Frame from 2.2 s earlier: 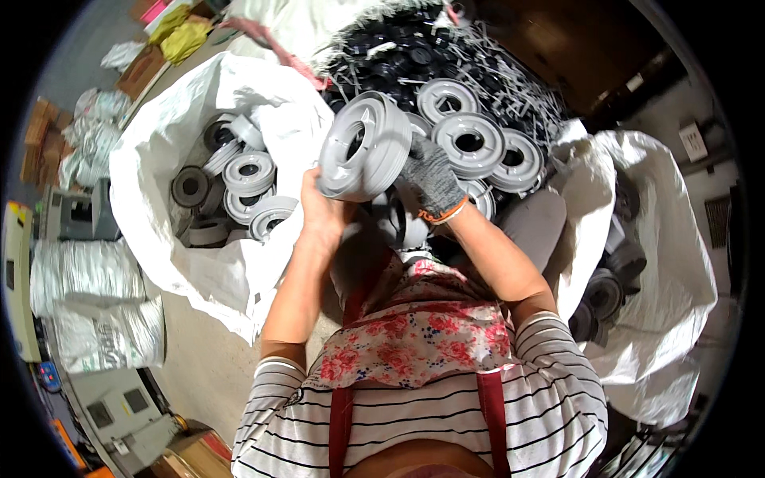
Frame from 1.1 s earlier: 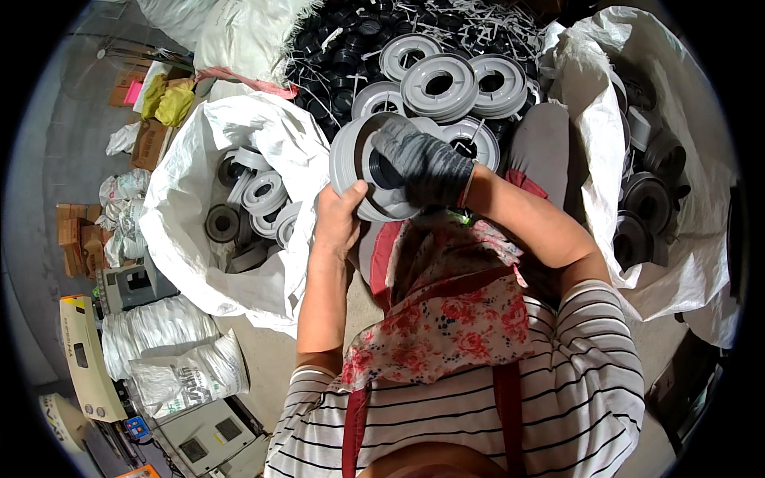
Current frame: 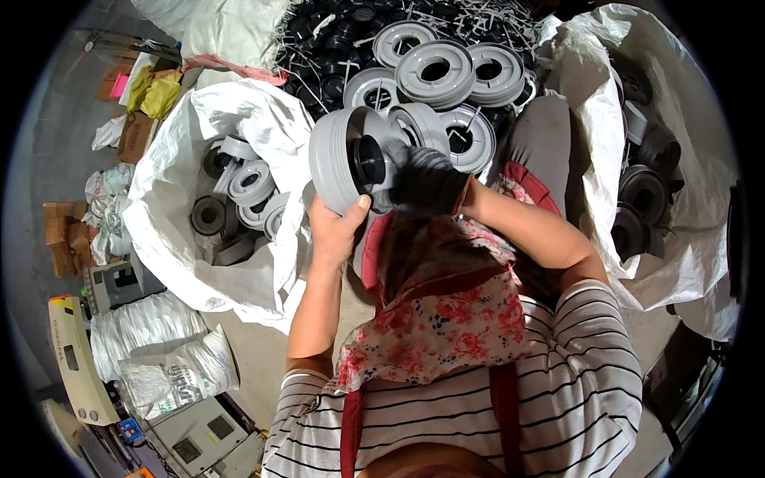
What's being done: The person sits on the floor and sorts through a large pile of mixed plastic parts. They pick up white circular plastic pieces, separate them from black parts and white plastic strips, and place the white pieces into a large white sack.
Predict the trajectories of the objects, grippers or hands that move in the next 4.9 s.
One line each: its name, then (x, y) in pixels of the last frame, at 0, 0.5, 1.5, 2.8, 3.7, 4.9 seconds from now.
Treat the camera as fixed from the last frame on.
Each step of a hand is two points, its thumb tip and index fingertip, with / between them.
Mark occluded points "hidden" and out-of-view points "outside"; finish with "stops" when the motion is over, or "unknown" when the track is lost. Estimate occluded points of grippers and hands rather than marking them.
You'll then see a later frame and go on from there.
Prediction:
light grey plastic ring: (355, 160) (220, 190) (249, 178) stops
light grey plastic ring: hidden (385, 169) (324, 135) (367, 160) (209, 212) hidden
light grey plastic ring: (374, 94) (374, 94) (374, 94) (374, 94) (362, 99) (355, 139)
light grey plastic ring: (418, 128) (415, 126) (424, 68) stops
black plastic cap: (369, 159) (222, 191) (247, 177) stops
black plastic cap: hidden hidden hidden (380, 157) (207, 212) hidden
left hand: (369, 200)/(357, 177) (317, 171)/(269, 149) (308, 141)/(299, 147) (362, 172)/(359, 153) (298, 163)/(287, 156) (351, 159)/(353, 144)
right hand: (383, 193)/(378, 184) (389, 156)/(394, 119) (424, 166)/(422, 151) (379, 180)/(375, 148) (375, 129)/(375, 124) (372, 161)/(356, 119)

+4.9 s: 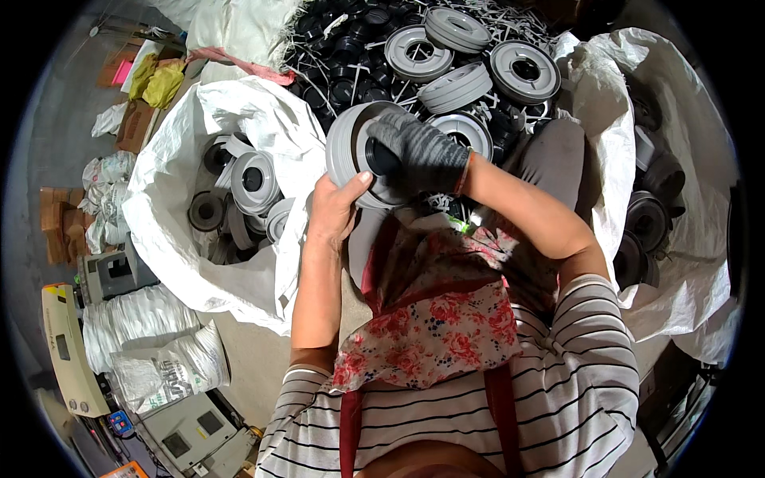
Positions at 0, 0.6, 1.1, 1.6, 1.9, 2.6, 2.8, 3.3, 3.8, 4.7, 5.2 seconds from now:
light grey plastic ring: (373, 154) (365, 166) (372, 160) (369, 163) (368, 164) (209, 191) (237, 239) stops
light grey plastic ring: (455, 87) (455, 87) (455, 87) (455, 87) (455, 87) (455, 87) (385, 103) (362, 151) (374, 163) (373, 173) (366, 156)
black plastic cap: (382, 155) (376, 165) (382, 161) (381, 166) (382, 166) (209, 192) (236, 240) stops
black plastic cap: hidden hidden hidden hidden hidden hidden hidden hidden (386, 153) (387, 176) (382, 165)
left hand: (365, 173)/(366, 155) (353, 166)/(357, 161) (382, 187)/(366, 158) (377, 192)/(367, 168) (373, 190)/(367, 169) (256, 172)/(221, 169) (320, 166)/(316, 154) (344, 167)/(343, 152) (372, 181)/(371, 159) (366, 192)/(371, 174) (378, 196)/(367, 174)
right hand: (385, 174)/(372, 129) (384, 175)/(372, 153) (392, 184)/(377, 160) (382, 183)/(378, 161) (383, 186)/(378, 168) (440, 104)/(436, 81) (404, 125)/(413, 99) (495, 123)/(497, 123) (388, 183)/(384, 143) (391, 200)/(381, 165) (390, 200)/(385, 161)

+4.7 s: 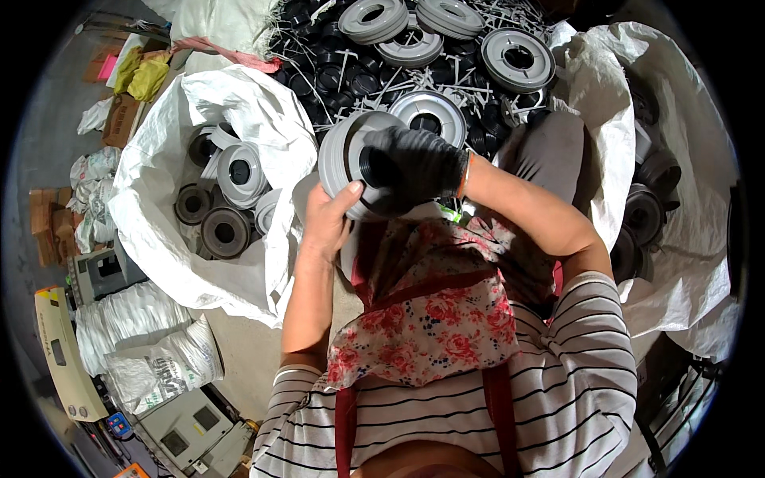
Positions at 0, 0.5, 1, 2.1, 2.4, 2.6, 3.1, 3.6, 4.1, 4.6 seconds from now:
light grey plastic ring: (366, 165) (358, 147) (307, 143) hidden hidden hidden hidden hidden hidden hidden
light grey plastic ring: (427, 122) (427, 122) (427, 122) (335, 157) (353, 152) (354, 160) (351, 151) (351, 147) (233, 200) (233, 200)
light grey plastic ring: (518, 60) (518, 60) (518, 60) (518, 60) (518, 60) (518, 60) (518, 60) (518, 60) (516, 64) (353, 142)
black plastic cap: (378, 165) (373, 153) (319, 147) hidden hidden hidden hidden hidden hidden hidden
black plastic cap: hidden hidden hidden (382, 114) (367, 146) (368, 159) (365, 149) (367, 148) (230, 201) (230, 201)
left hand: (356, 182)/(361, 163) (369, 186)/(357, 163) (323, 185)/(286, 161) (347, 161)/(346, 156) (351, 170)/(352, 151) (350, 175)/(354, 157) (360, 179)/(353, 154) (366, 185)/(345, 159) (306, 158)/(299, 144) (326, 166)/(328, 145)
right hand: (382, 190)/(372, 153) (381, 189)/(375, 149) (363, 170)/(356, 135) (396, 129)/(398, 121) (361, 171)/(364, 132) (373, 172)/(360, 142) (372, 177)/(369, 144) (377, 173)/(377, 168) (492, 73)/(497, 59) (448, 115)/(452, 109)

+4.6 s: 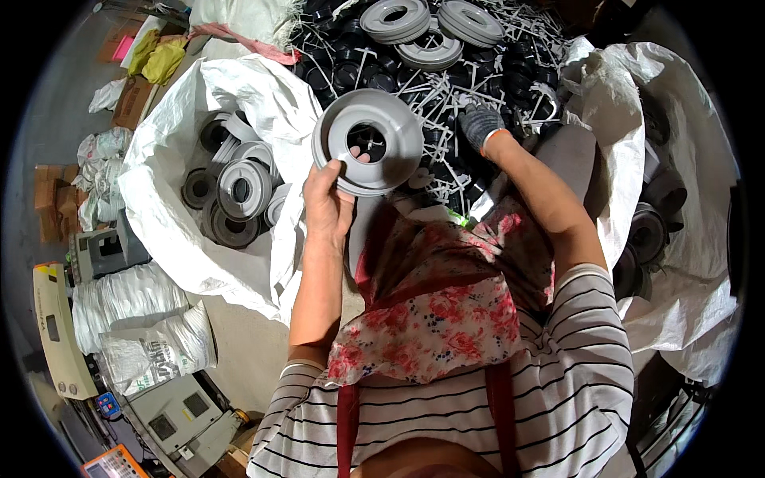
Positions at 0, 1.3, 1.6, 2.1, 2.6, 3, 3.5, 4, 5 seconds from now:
light grey plastic ring: (367, 141) (360, 151) (344, 154) (372, 156) (352, 149) (191, 170) (255, 224) stops
light grey plastic ring: (396, 19) (396, 19) (396, 19) (396, 19) (396, 19) (396, 19) (384, 72) (281, 122) (337, 119)
black plastic cap: hidden hidden hidden (383, 154) (362, 146) (322, 157) (284, 170) (255, 182) (255, 182)
left hand: (337, 163)/(340, 143) (364, 170)/(355, 153) (352, 172)/(342, 156) (363, 178)/(367, 161) (360, 176)/(350, 152) (239, 163)/(185, 178) (378, 138)/(369, 97) (310, 147)/(277, 134) (314, 133)/(323, 121)
right hand: (460, 121)/(464, 114) (460, 126)/(456, 121) (445, 110)/(443, 105) (383, 171)/(381, 141) (377, 181)/(372, 161) (368, 82)/(375, 56) (402, 94)/(396, 84) (484, 61)/(482, 36) (353, 133)/(335, 90)

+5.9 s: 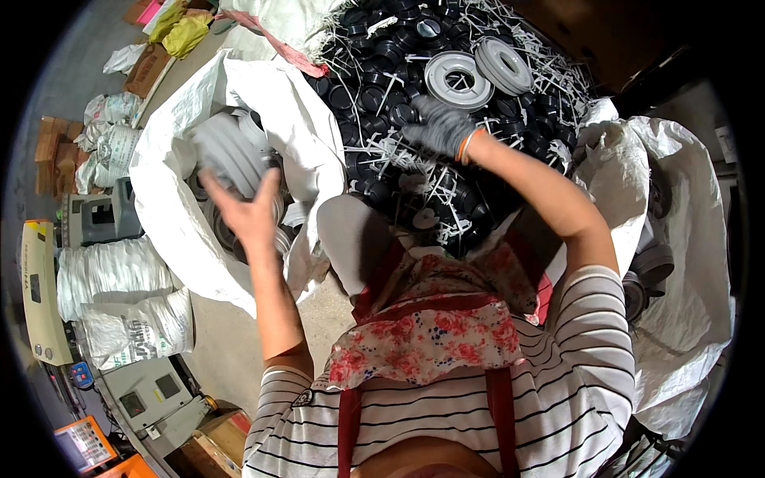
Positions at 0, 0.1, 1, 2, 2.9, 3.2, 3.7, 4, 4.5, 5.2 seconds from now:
light grey plastic ring: (503, 66) (503, 66) (503, 66) (503, 66) (506, 71) (422, 135) (379, 140) (410, 142) (400, 175) (371, 169)
light grey plastic ring: (459, 81) (457, 78) (365, 159) (383, 156) (227, 179) (281, 214) stops
light grey plastic ring: (232, 153) (202, 179) (267, 146) stops
black plastic cap: hidden hidden hidden (398, 159) (226, 181) (280, 214) stops
black plastic cap: hidden hidden hidden hidden hidden hidden (508, 102) (416, 144) (405, 174) (386, 170)
left hand: (271, 172)/(228, 167) (245, 175)/(205, 172) (366, 162)/(362, 152) (386, 186)/(381, 167) (281, 175)/(235, 160) (406, 180)/(413, 141) (383, 150)/(370, 135) (385, 148)/(395, 140) (376, 178)/(386, 165) (388, 212)/(357, 179)
right hand: (406, 130)/(416, 109) (430, 109)/(441, 81) (463, 137)/(460, 125) (393, 183)/(385, 153) (474, 83)/(491, 63) (445, 140)/(437, 125) (516, 95)/(517, 92) (424, 123)/(425, 119) (402, 176)/(387, 168) (384, 199)/(382, 182)

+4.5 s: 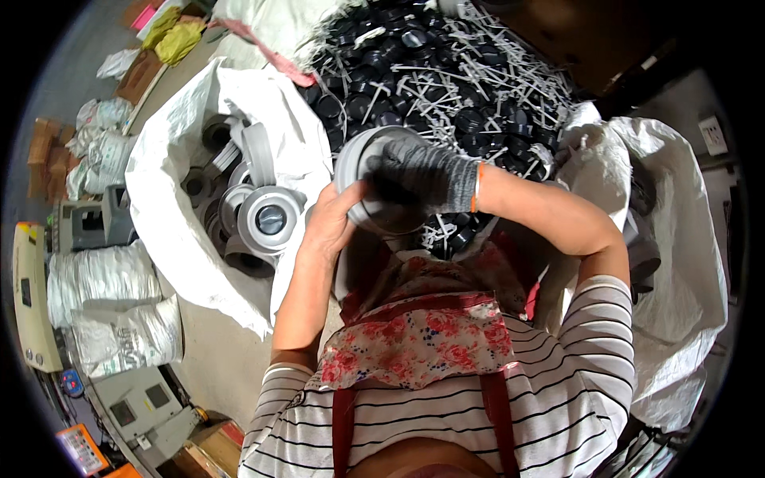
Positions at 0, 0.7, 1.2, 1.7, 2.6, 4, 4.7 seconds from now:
light grey plastic ring: (385, 179) (357, 174) (216, 170) (231, 164) stops
light grey plastic ring: (452, 6) (452, 6) (452, 6) outside (417, 135) stops
light grey plastic ring: hidden hidden hidden hidden outside (463, 127) (479, 136)
black plastic cap: (391, 179) (372, 177) (301, 168) (229, 163) stops
large white woven sack: (228, 194) (228, 194) (228, 194) (228, 194) (228, 194) (228, 194) (215, 213)
left hand: (361, 180)/(371, 169) (373, 212)/(344, 182) (276, 161)/(246, 146) (404, 157)/(392, 133) (393, 159)/(384, 140) (334, 181)/(312, 165) (139, 257)/(147, 247)
right hand: (386, 178)/(372, 171) (369, 201)/(368, 185) (420, 95)/(432, 78) (438, 6)/outside outside (437, 97)/(439, 63) (280, 176)/(285, 165)

